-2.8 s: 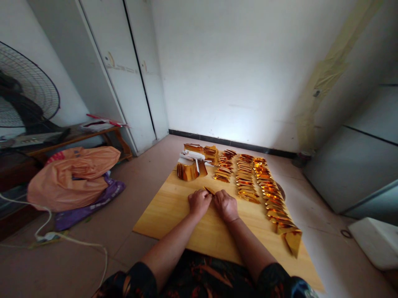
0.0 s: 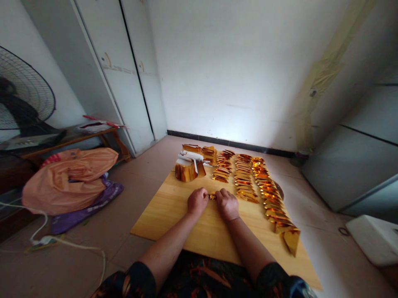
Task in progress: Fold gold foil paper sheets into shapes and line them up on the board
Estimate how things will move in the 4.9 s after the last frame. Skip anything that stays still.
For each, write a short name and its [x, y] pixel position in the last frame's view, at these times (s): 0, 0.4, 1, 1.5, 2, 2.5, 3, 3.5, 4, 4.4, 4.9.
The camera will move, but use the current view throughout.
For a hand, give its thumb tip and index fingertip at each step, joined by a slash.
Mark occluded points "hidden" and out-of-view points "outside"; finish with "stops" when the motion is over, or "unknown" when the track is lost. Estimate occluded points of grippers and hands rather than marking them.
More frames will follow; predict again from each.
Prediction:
folded gold foil piece: [212, 196] [217, 188] [220, 183] stops
gold foil sheet with white back: hidden hidden hidden hidden hidden hidden [189, 169] [186, 165] [196, 167] [211, 199] [215, 212]
left hand: [206, 195]/[207, 197] [207, 187]/[209, 188] [212, 181]/[213, 183] [213, 180]/[213, 181] [214, 184]/[213, 182] [197, 178]/[195, 176] [193, 173]/[193, 175] [184, 164]/[185, 170] [195, 174]/[194, 173] [215, 210]/[213, 205] [199, 224]/[205, 216]
right hand: [219, 195]/[217, 197] [224, 196]/[220, 193] [225, 202]/[220, 201] [224, 204]/[219, 205] [223, 204]/[219, 206] [221, 205]/[218, 206] [221, 206]/[218, 207] [221, 205]/[218, 207] [212, 202]/[207, 205] [220, 194]/[220, 189] [223, 205]/[223, 190]

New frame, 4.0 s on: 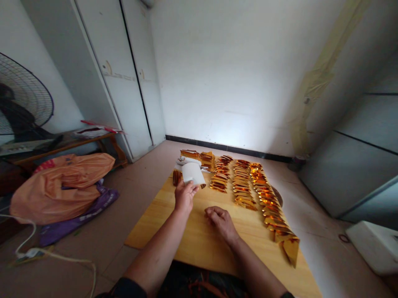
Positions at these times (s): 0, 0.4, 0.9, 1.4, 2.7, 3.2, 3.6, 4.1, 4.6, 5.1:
gold foil sheet with white back: [193, 174] [209, 206] [212, 220] [215, 222] [216, 209] stops
left hand: [193, 180]/[191, 179] [213, 218]/[211, 213] [197, 234]/[202, 225] [214, 248]/[215, 218] [210, 207]/[209, 206] [209, 208]/[210, 193] [210, 209]/[212, 203] [210, 209]/[212, 205] stops
right hand: [209, 210]/[205, 213] [218, 201]/[218, 196] [221, 213]/[221, 196] [222, 217]/[222, 202] [225, 206]/[222, 208] [221, 208]/[222, 205] [223, 203]/[223, 203] [222, 203]/[223, 202] [223, 202]/[222, 202] [216, 211]/[214, 212]

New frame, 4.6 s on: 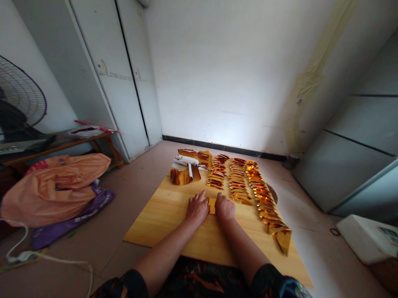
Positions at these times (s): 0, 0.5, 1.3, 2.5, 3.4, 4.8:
left hand: [208, 206]/[210, 202] [209, 204]/[209, 205] [208, 212]/[210, 201] [205, 218]/[212, 207] [209, 215]/[211, 206] [205, 200]/[206, 189]
right hand: [220, 199]/[219, 199] [214, 207]/[211, 208] [222, 214]/[218, 212] [227, 213]/[222, 213] [221, 211]/[218, 215] [222, 204]/[220, 202]

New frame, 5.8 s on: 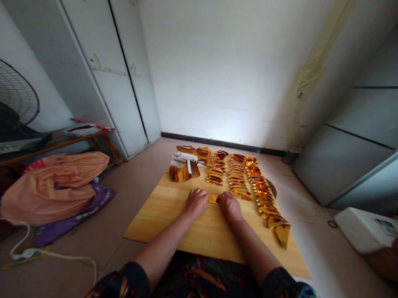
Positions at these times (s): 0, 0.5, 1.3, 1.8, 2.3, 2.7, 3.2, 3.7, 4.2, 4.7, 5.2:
left hand: [208, 198]/[207, 202] [207, 207]/[212, 206] [203, 207]/[206, 208] [201, 207]/[205, 207] [206, 201]/[209, 196] [205, 201]/[209, 197] [205, 205]/[209, 204] [206, 200]/[207, 202] [205, 198]/[201, 201] [204, 198]/[201, 200] [209, 200]/[210, 203]
right hand: [219, 199]/[218, 202] [218, 198]/[219, 200] [224, 200]/[221, 199] [227, 199]/[222, 199] [222, 196]/[221, 196] [226, 199]/[222, 197] [225, 205]/[221, 203] [222, 201]/[220, 205] stops

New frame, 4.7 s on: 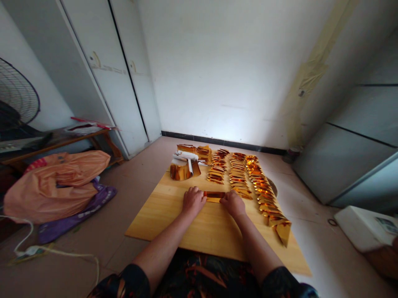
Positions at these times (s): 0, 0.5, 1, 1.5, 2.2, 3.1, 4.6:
left hand: [205, 197]/[202, 199] [209, 198]/[211, 201] [208, 204]/[210, 205] [207, 205]/[211, 205] [212, 201]/[208, 202] [204, 200]/[206, 193] [200, 205]/[208, 195]
right hand: [223, 199]/[224, 201] [223, 198]/[222, 198] [220, 199]/[221, 200] [219, 201]/[221, 200] [227, 201]/[222, 201] [226, 200]/[224, 193] [222, 203]/[221, 200]

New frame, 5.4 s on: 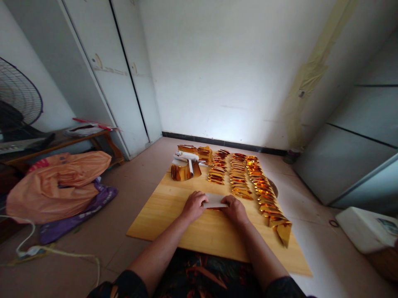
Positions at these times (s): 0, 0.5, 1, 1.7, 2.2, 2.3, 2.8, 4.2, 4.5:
gold foil sheet with white back: [214, 201] [213, 205] [215, 206] [215, 205] [214, 207] [213, 209] [213, 208] [216, 210] [216, 210]
left hand: [201, 205]/[208, 203] [200, 207]/[209, 208] [212, 207]/[209, 207] [210, 211]/[215, 211] [211, 211]/[216, 211] [211, 211]/[214, 212] [210, 211]/[212, 210] [214, 220]/[212, 209] [212, 218]/[212, 212]
right hand: [221, 207]/[221, 204] [227, 211]/[219, 211] [223, 208]/[222, 213] [224, 203]/[223, 191] [220, 203]/[216, 201] [219, 207]/[214, 205] [219, 210]/[216, 209] [225, 217]/[221, 209] [223, 217]/[219, 212]

